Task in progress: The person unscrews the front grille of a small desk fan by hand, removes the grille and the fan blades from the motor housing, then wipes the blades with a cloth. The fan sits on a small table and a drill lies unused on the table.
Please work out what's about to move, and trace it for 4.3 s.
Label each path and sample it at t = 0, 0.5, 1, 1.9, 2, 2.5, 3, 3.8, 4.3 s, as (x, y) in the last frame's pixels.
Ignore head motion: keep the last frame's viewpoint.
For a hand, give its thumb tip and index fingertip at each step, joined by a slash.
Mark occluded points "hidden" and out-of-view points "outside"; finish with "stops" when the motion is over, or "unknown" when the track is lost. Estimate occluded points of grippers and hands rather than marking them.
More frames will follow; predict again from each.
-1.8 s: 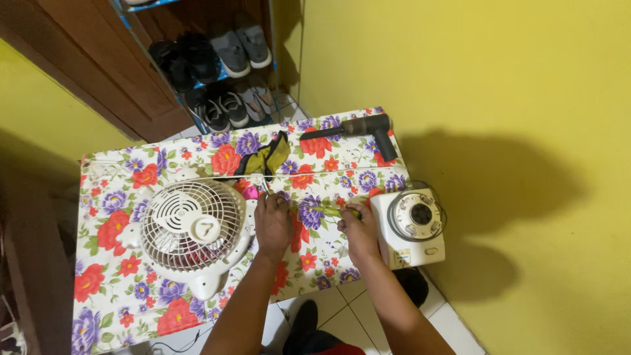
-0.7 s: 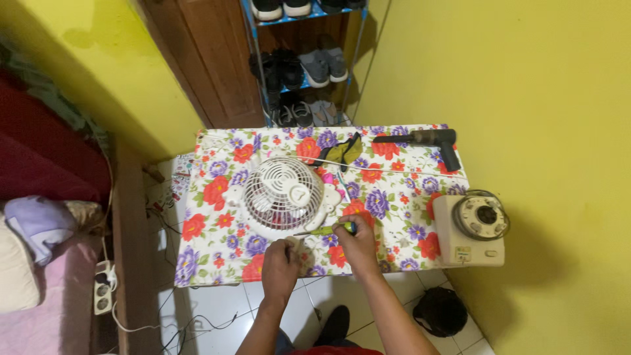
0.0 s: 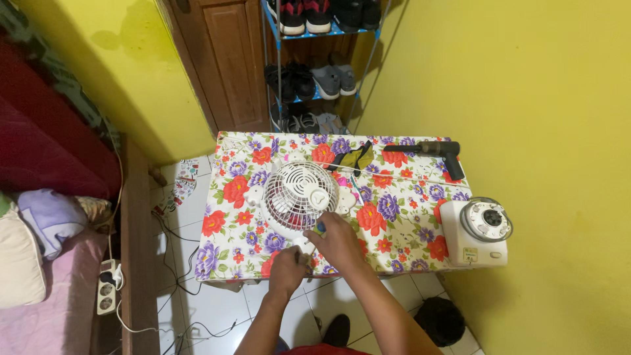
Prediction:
green-handled screwdriver: (319, 229) hidden hidden hidden hidden hidden hidden (332, 218) (335, 220)
left hand: (303, 255)/(300, 258) (300, 252)/(299, 247) (299, 250)/(301, 250) (307, 240)/(311, 241) (307, 240)/(313, 240) (306, 242)/(313, 246) (292, 240)/(297, 247) (271, 236)/(263, 227) (291, 247)/(278, 236)
right hand: (305, 232)/(321, 225) (305, 240)/(301, 227) (304, 235)/(317, 223) (315, 228)/(327, 222) (313, 233)/(329, 226) (315, 234)/(332, 225) (324, 239)/(328, 226) (328, 222)/(334, 213) (329, 225)/(338, 214)

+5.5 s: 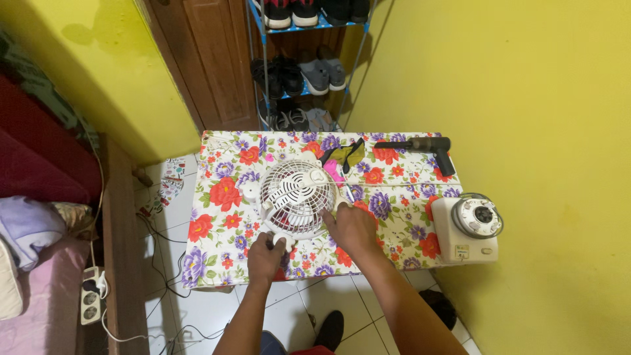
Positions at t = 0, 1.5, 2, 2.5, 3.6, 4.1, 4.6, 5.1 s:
right hand: (322, 213)/(342, 220) (315, 221)/(314, 215) (319, 215)/(323, 202) (318, 213)/(336, 212) (316, 220)/(321, 198) (318, 217)/(335, 206) (318, 217)/(327, 207) (318, 216)/(334, 207)

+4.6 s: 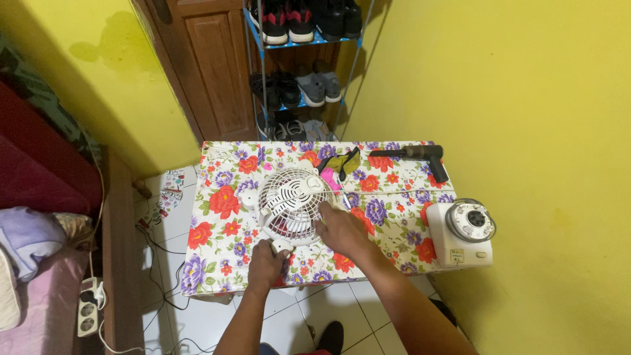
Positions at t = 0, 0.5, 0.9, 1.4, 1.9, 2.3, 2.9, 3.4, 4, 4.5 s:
green-handled screwdriver: hidden hidden hidden hidden hidden hidden hidden (333, 220) (319, 237) (312, 234)
left hand: (288, 251)/(270, 247) (289, 250)/(271, 247) (289, 250)/(271, 246) (289, 250)/(271, 245) (288, 250)/(270, 245) (288, 251)/(270, 247) (288, 251)/(270, 246) (288, 251)/(271, 248) (298, 257)/(289, 258) (299, 257)/(289, 259)
right hand: (316, 224)/(324, 214) (316, 224)/(332, 214) (322, 221)/(335, 214) (320, 227)/(327, 211) (319, 223)/(326, 212) (317, 224)/(332, 214) (323, 231)/(321, 218) (330, 226)/(331, 216) (319, 234)/(324, 225) (304, 236)/(316, 224)

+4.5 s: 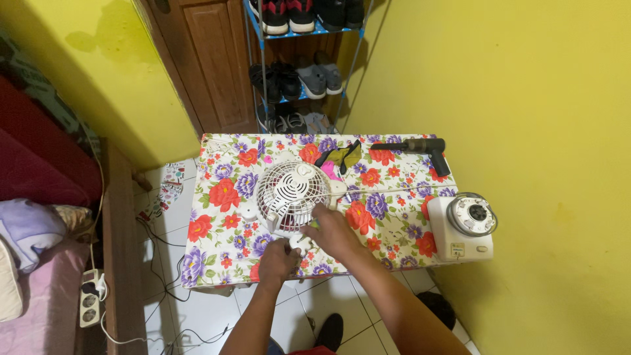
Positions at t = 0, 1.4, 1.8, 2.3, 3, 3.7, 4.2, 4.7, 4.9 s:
white desk fan body with blades: (293, 196) (294, 197) (290, 199) (290, 199) (290, 199) (294, 210) stops
green-handled screwdriver: (312, 227) (346, 220) (395, 221) (402, 214) (396, 206) stops
left hand: (299, 250)/(289, 252) (299, 247)/(294, 249) (328, 233)/(325, 228) (332, 223)/(328, 216) (317, 206)/(315, 204) (254, 194)/(250, 202) (261, 200)/(263, 202) (260, 198)/(261, 198) (257, 196)/(261, 200)
right hand: (304, 229)/(316, 217) (357, 214)/(357, 215) (391, 231)/(388, 230) (381, 237)/(388, 236) (368, 223)/(375, 217) (341, 208)/(343, 205) (334, 209)/(343, 201) (337, 208)/(342, 200) (336, 211)/(348, 204)

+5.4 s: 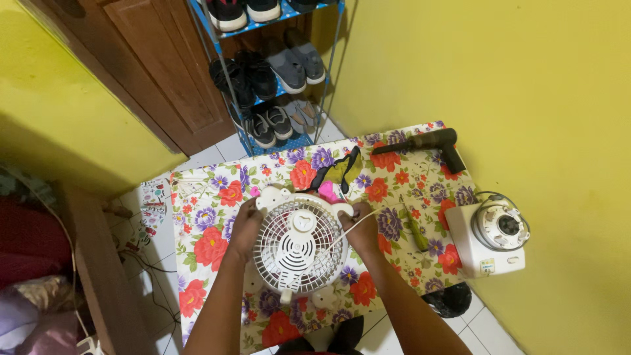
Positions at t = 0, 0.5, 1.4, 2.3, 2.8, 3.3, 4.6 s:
white desk fan body with blades: (299, 247) (298, 249) (300, 251) (301, 253) (302, 251) (300, 248) (314, 217)
left hand: (260, 212)/(258, 200) (267, 206)/(259, 198) (268, 206)/(258, 206) (264, 203)/(264, 204) (259, 197)/(267, 206) (250, 188)/(262, 193) (304, 207)/(293, 207)
right hand: (340, 214)/(353, 212) (344, 213)/(353, 212) (348, 214)/(356, 211) (350, 209)/(351, 217) (353, 195)/(345, 200) (354, 192)/(340, 196) (341, 201)/(327, 200)

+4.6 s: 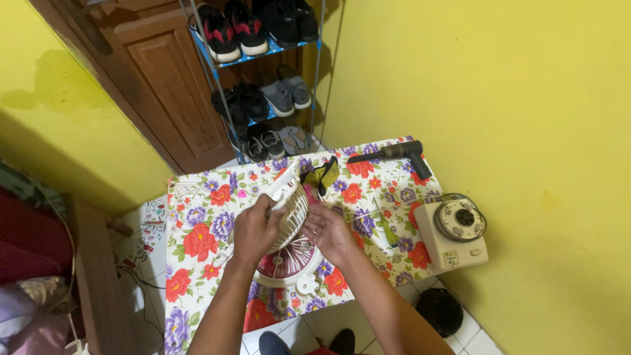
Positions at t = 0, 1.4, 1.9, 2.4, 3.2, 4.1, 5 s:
white desk fan body with blades: (286, 209) (299, 217) (299, 215) (299, 214) (295, 211) (293, 211) (302, 208)
left hand: (283, 209)/(273, 209) (338, 254)/(329, 253) (341, 248)/(330, 237) (331, 246)/(333, 239) (331, 242)/(332, 237) (326, 240)/(328, 232) (249, 228)/(258, 226)
right hand: (320, 207)/(308, 207) (352, 234)/(348, 229) (354, 225)/(345, 224) (340, 241)/(335, 235) (337, 237)/(336, 234) (351, 227)/(342, 229) (319, 210)/(315, 211)

